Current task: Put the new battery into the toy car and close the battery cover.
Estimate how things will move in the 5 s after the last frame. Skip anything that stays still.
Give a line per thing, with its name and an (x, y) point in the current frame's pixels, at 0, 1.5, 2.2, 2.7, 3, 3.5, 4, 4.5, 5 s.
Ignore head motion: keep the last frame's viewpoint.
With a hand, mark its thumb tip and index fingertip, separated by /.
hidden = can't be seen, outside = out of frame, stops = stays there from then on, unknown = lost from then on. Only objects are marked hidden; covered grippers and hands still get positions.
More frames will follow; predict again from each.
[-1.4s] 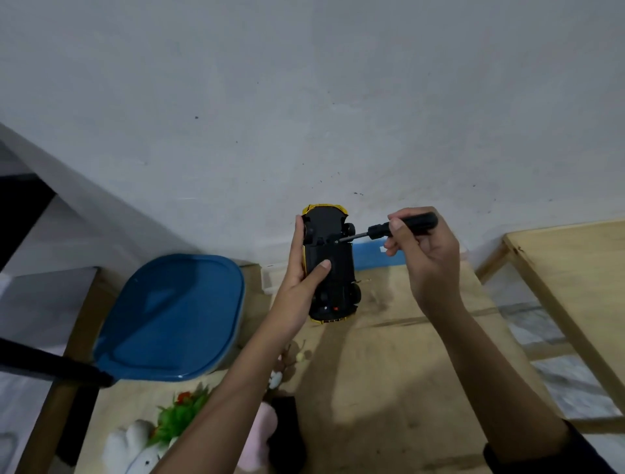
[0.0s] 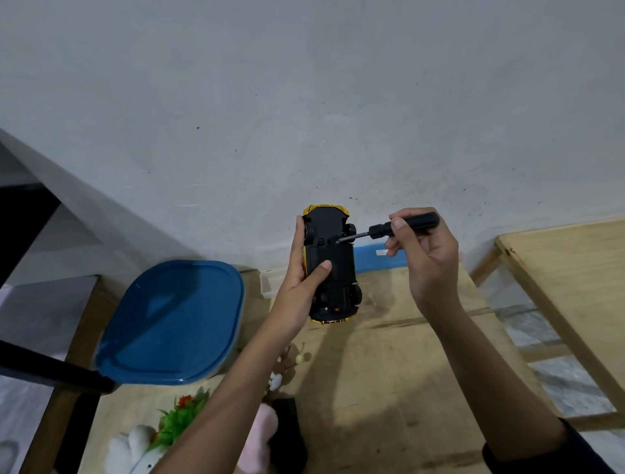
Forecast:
yellow toy car: (330, 263) (317, 259) (315, 260) (310, 251) (311, 254) (312, 256) (309, 253) (312, 255) (312, 241)
black screwdriver: (389, 229) (370, 231) (368, 230) (373, 225) (374, 229) (374, 231) (368, 226) (369, 223) (369, 218)
left hand: (329, 260)/(300, 214) (326, 254)/(301, 207) (322, 255)/(294, 206) (315, 247)/(285, 196) (317, 250)/(286, 196) (316, 251)/(287, 197) (311, 249)/(281, 196) (320, 250)/(290, 195) (319, 237)/(289, 183)
right hand: (398, 217)/(393, 218) (373, 219)/(377, 214) (370, 218)/(376, 217) (376, 217)/(388, 215) (377, 221)/(389, 218) (375, 230)/(386, 226) (371, 219)/(376, 213) (376, 212)/(381, 206) (373, 207)/(383, 205)

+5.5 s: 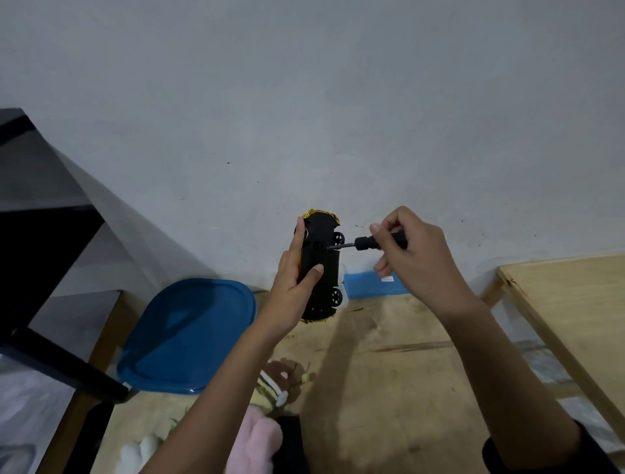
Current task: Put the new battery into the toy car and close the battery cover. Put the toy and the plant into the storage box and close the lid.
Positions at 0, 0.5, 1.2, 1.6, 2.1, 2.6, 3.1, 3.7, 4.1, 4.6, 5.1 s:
yellow toy car: (319, 265) (307, 267) (325, 264) (342, 265) (375, 262) (430, 265) (476, 273) (486, 274) (446, 337) (443, 336) (452, 341)
black screwdriver: (368, 242) (356, 242) (374, 245) (393, 244) (426, 246) (480, 245) (538, 249) (532, 260) (542, 290) (537, 313) (546, 320)
left hand: (325, 260)/(303, 214) (313, 262)/(291, 215) (333, 259)/(311, 212) (348, 261)/(327, 213) (378, 259)/(355, 211) (429, 260)/(403, 211) (460, 269)/(450, 221) (475, 271)/(458, 225) (442, 332)/(425, 295) (448, 340)/(418, 309) (464, 345)/(434, 311)
right hand: (371, 227)/(379, 231) (361, 228)/(371, 224) (377, 234)/(389, 226) (395, 232)/(407, 230) (426, 240)/(438, 233) (479, 238)/(489, 230) (529, 244)/(531, 245) (529, 264)/(523, 251) (537, 293)/(531, 283) (532, 313)/(527, 305) (541, 321)/(535, 312)

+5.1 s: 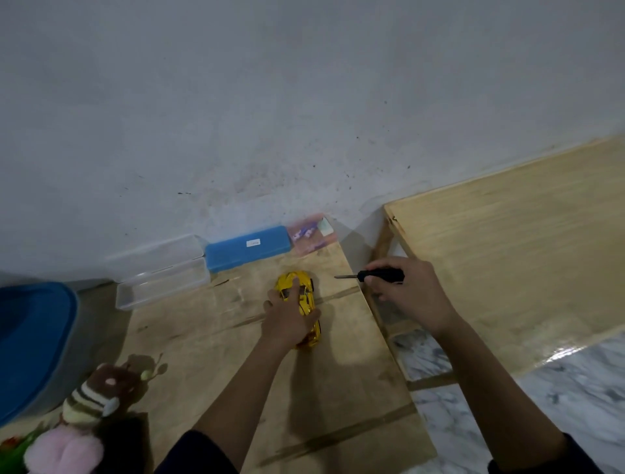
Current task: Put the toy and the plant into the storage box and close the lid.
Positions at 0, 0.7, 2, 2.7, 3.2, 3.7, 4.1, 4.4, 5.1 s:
black screwdriver: (371, 276) (232, 266) (164, 278) stops
blue storage box lid: (27, 347) (27, 347) (27, 347) (27, 347) (27, 347) (27, 347) (21, 348) (23, 347) outside
left hand: (319, 305)/(294, 272) (167, 290)/(150, 275) (149, 285)/(123, 278) (131, 279)/(121, 278) (114, 280)/(114, 279) outside outside outside outside
right hand: (367, 276)/(365, 267) (230, 270)/(227, 262) (176, 278)/(169, 268) (170, 276)/(167, 264) (170, 280)/(164, 272) (3, 354)/outside outside outside outside

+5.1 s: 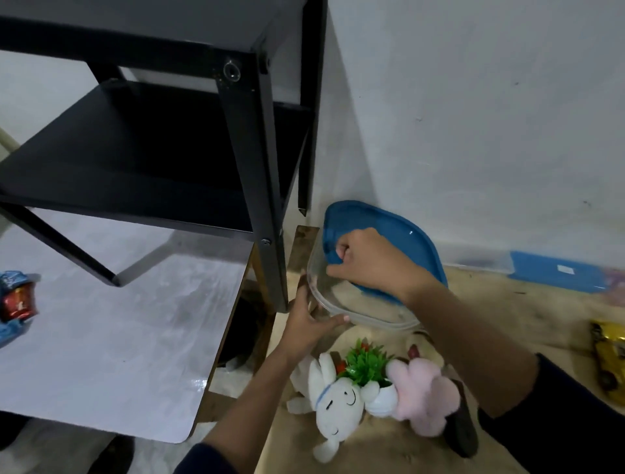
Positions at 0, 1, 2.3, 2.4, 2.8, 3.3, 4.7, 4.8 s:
blue storage box lid: (383, 244) (543, 339) (532, 342) stops
white plush bunny: (334, 403) (334, 403) (340, 395) (341, 396) (336, 397) (355, 296) (357, 265) (357, 264)
pink plush flower: (423, 395) (423, 395) (420, 385) (422, 384) (438, 393) (457, 334) (378, 302) (378, 302)
striped plush bee: (422, 350) (422, 350) (429, 341) (430, 342) (447, 346) (467, 282) (392, 250) (392, 249)
left hand: (346, 319)/(323, 275) (358, 315)/(326, 275) (374, 422)/(328, 355) (373, 424)/(330, 356) (370, 425)/(321, 355) (387, 321)/(342, 257) (358, 262)/(352, 238) (358, 260)/(353, 237)
right hand: (331, 269)/(350, 266) (505, 374)/(518, 377) (403, 380)/(412, 333) (406, 379)/(415, 335) (418, 387)/(430, 344) (434, 327)/(450, 283) (377, 270)/(389, 245) (377, 270)/(388, 244)

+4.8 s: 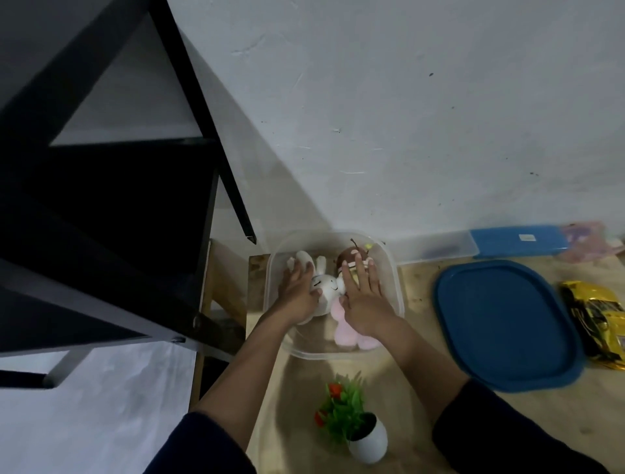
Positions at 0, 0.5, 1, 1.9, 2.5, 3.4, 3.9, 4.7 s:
pink plush flower: (350, 325) (354, 322) (365, 323) stops
small plant in white pot: (354, 421) (354, 421) (354, 421) (332, 426) (301, 471) outside outside (329, 328)
black remote control: (455, 433) (455, 433) (455, 433) (484, 429) (490, 422) (508, 455) (508, 443) (439, 334)
left hand: (319, 286)/(309, 260) (321, 295)/(313, 262) (387, 395)/(385, 352) (359, 440)/(359, 392) (337, 462)/(312, 421) (333, 473)/(309, 434) (341, 468)/(311, 428) (334, 289)/(309, 281)
right hand: (341, 292)/(347, 260) (368, 307)/(355, 266) (454, 376)/(445, 331) (479, 431)/(465, 398) (470, 442)/(476, 415) outside/(490, 419) (507, 455)/(512, 412) (442, 290)/(427, 309)

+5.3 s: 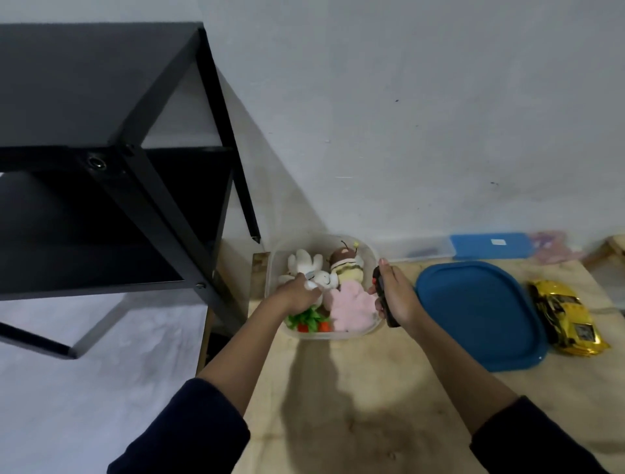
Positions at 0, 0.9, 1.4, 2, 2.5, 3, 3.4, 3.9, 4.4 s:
black remote control: (384, 296) (381, 292) (385, 291) (380, 255) (354, 257) hidden hidden hidden hidden
left hand: (319, 285)/(301, 271) (324, 321)/(329, 295) (336, 236)/(341, 219) (322, 232)/(330, 232) (313, 251)/(316, 240) (318, 264)/(312, 246) (316, 267)/(309, 246) (311, 267)/(306, 247) (312, 268)/(304, 249)
right hand: (381, 259)/(374, 280) (382, 253)/(371, 276) (375, 256)/(372, 275) (368, 250)/(368, 251) (347, 261)/(365, 242) (359, 279)/(356, 240) (329, 268)/(352, 243) (326, 274)/(349, 252) (326, 287)/(350, 261)

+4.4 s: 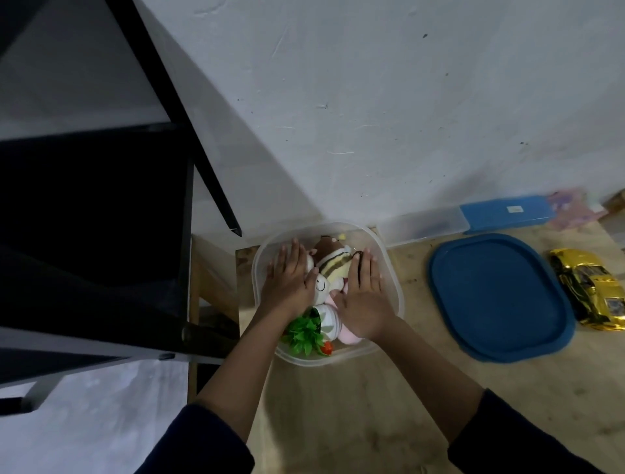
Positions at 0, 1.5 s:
left hand: (314, 266)/(301, 242) (348, 253)/(338, 234)
right hand: (333, 287)/(358, 253) (394, 288)/(384, 258)

